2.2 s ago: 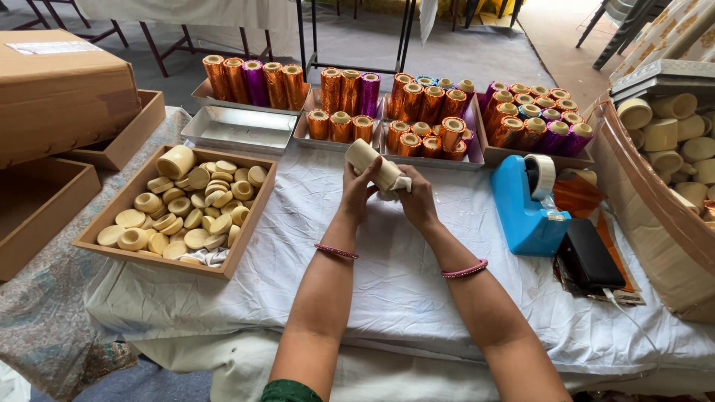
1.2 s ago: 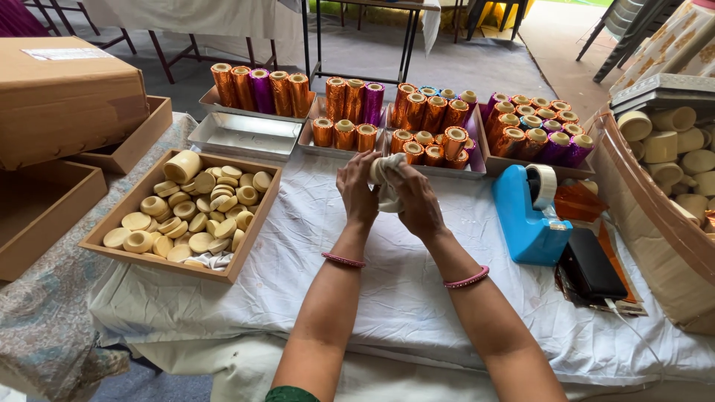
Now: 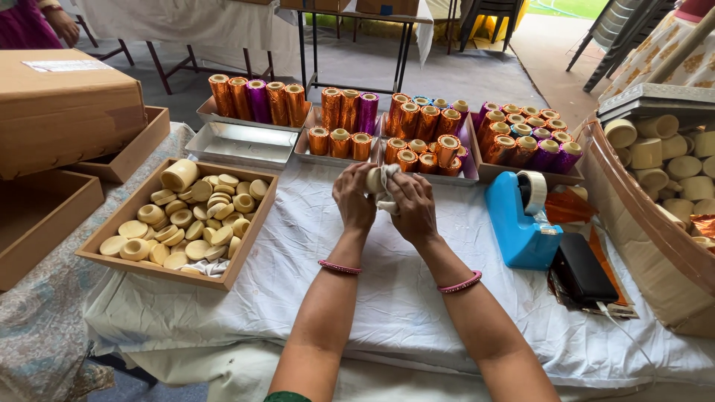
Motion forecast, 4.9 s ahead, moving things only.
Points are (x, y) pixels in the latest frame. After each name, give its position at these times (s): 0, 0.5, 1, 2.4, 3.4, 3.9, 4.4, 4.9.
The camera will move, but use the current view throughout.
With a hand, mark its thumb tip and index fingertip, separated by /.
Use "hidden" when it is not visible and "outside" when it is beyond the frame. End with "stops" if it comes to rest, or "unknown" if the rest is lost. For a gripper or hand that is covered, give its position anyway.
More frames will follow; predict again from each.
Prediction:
left hand: (378, 189)/(374, 165) (381, 188)/(386, 169) (378, 186)/(380, 169) (375, 187)/(381, 170) (377, 191)/(384, 175) (374, 189)/(377, 172) (377, 190)/(381, 174) (382, 195)/(386, 177)
right hand: (387, 197)/(388, 175) (400, 188)/(410, 176) (395, 194)/(397, 183) (398, 193)/(394, 179) (394, 192)/(396, 180) (389, 202)/(388, 191) (389, 198)/(388, 186) (401, 197)/(396, 184)

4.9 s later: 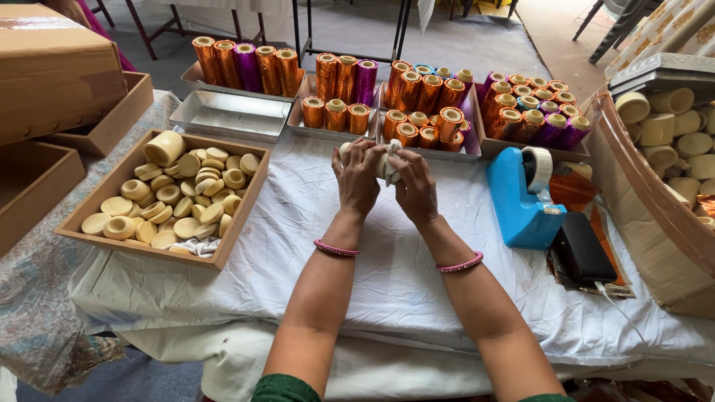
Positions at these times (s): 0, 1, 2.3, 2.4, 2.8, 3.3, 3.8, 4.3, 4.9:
small white wiping cloth: (392, 162) (390, 159) (394, 161) (391, 167) (384, 167) (379, 166) (390, 161) (377, 167) (396, 159)
left hand: (379, 168)/(384, 148) (374, 168)/(383, 149) (374, 172)/(386, 152) (372, 168)/(380, 147) (375, 164)/(380, 146) (374, 160)/(375, 144) (368, 165)/(378, 145) (372, 156)/(352, 134) (363, 144)/(367, 143)
right hand: (399, 170)/(394, 156) (396, 170)/(395, 161) (395, 170)/(397, 161) (395, 174)/(395, 165) (391, 180)/(387, 171) (384, 180)/(380, 177) (395, 170)/(391, 150) (381, 180)/(376, 173) (403, 163)/(398, 142)

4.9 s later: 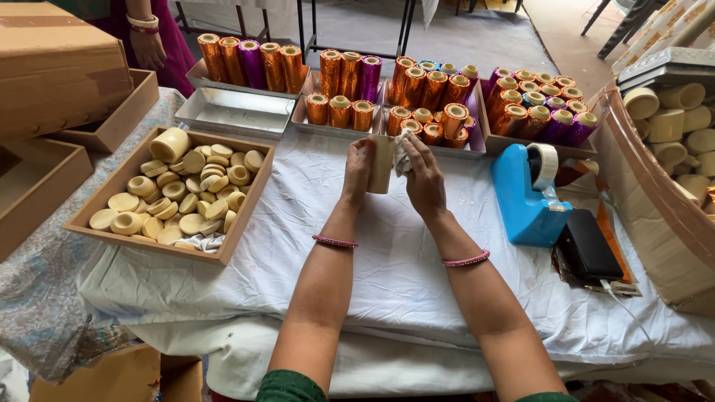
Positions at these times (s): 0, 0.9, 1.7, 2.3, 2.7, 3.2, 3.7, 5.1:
cream wooden cylinder: (380, 164) (359, 148) (382, 162) (380, 162) (382, 162) (381, 161) (377, 161) (382, 162)
small white wiping cloth: (401, 156) (363, 171) (402, 151) (396, 153) (403, 154) (398, 152) (386, 153) (400, 152)
left hand: (368, 141)/(371, 141) (338, 136)/(354, 137) (375, 145)/(378, 141) (369, 146)/(375, 142) (378, 147)/(386, 148) (375, 146)/(381, 145) (369, 145)/(375, 145) (372, 145)/(386, 145)
right hand: (408, 160)/(402, 140) (368, 186)/(356, 173) (406, 160)/(401, 140) (404, 162)/(404, 146) (400, 162)/(399, 150) (396, 165)/(391, 154) (386, 169)/(376, 157) (402, 163)/(402, 137)

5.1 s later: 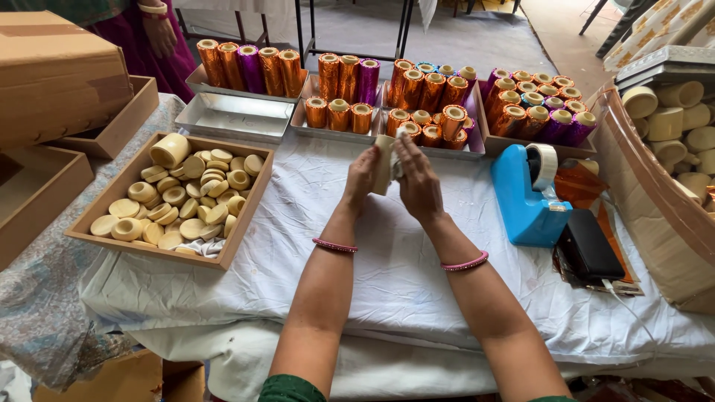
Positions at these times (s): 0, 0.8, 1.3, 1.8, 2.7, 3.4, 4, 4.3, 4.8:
cream wooden cylinder: (382, 164) (367, 154) (360, 155) (366, 155) (365, 153) (366, 159) (370, 158) (370, 158) (364, 155)
small white wiping cloth: (399, 154) (386, 160) (385, 164) (377, 163) (389, 180) (395, 167) (399, 167) (397, 168) (395, 172)
left hand: (371, 147)/(386, 147) (381, 161)/(372, 135) (372, 160)/(381, 140) (377, 160)/(370, 137) (361, 144)/(355, 143) (359, 146)/(357, 145) (371, 149)/(359, 145) (372, 150)/(360, 147) (371, 152)/(341, 140)
right hand: (402, 165)/(400, 140) (395, 171)/(388, 154) (386, 172)/(382, 159) (384, 172)/(378, 168) (391, 169)/(389, 158) (396, 173)/(392, 154) (401, 167)/(393, 152) (396, 172)/(394, 154) (401, 162)/(398, 155)

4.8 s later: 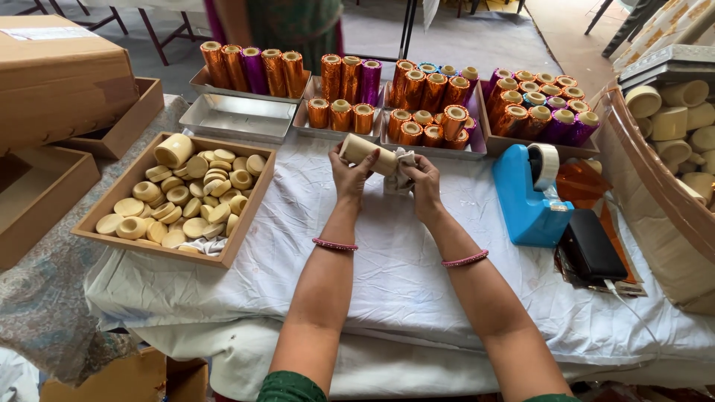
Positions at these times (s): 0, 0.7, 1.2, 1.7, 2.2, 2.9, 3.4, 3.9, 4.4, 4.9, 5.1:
small white wiping cloth: (401, 172) (403, 152) (399, 174) (387, 162) (384, 167) (394, 170) (402, 172) (394, 164) (403, 150) (404, 150) (398, 153)
left hand: (376, 152)/(347, 141) (369, 148)/(348, 148) (369, 150)/(354, 145) (365, 151)/(352, 147) (369, 150)/(355, 149) (369, 152)/(359, 145) (373, 153)/(360, 141) (362, 147)/(349, 147) (367, 151)/(358, 145) (392, 165)/(390, 137) (385, 163)/(388, 140)
right hand: (407, 162)/(404, 156) (408, 164)/(402, 152) (399, 167)/(397, 161) (390, 170)/(387, 152) (394, 170)/(384, 158) (393, 174)/(394, 156) (395, 171)/(400, 158) (392, 174)/(388, 167) (393, 164)/(394, 147) (401, 160)/(401, 145) (392, 163)/(388, 150)

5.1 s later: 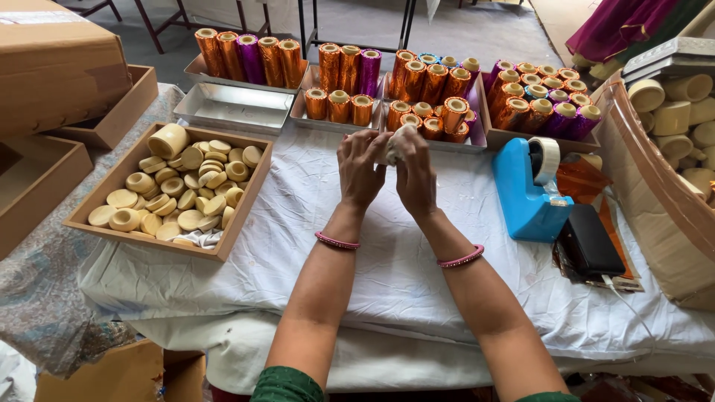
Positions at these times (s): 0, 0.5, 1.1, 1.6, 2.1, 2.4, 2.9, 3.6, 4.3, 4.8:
small white wiping cloth: (400, 145) (396, 148) (388, 147) (382, 152) (402, 142) (387, 150) (393, 147) (393, 149) (404, 148) (405, 148)
right hand: (394, 155)/(389, 142) (399, 153)/(400, 144) (386, 162)/(380, 159) (384, 167)/(381, 166) (402, 151)/(400, 147) (384, 163)/(383, 161) (392, 161)/(388, 152) (396, 160)/(394, 152) (405, 156)/(402, 152) (408, 156)/(405, 151)

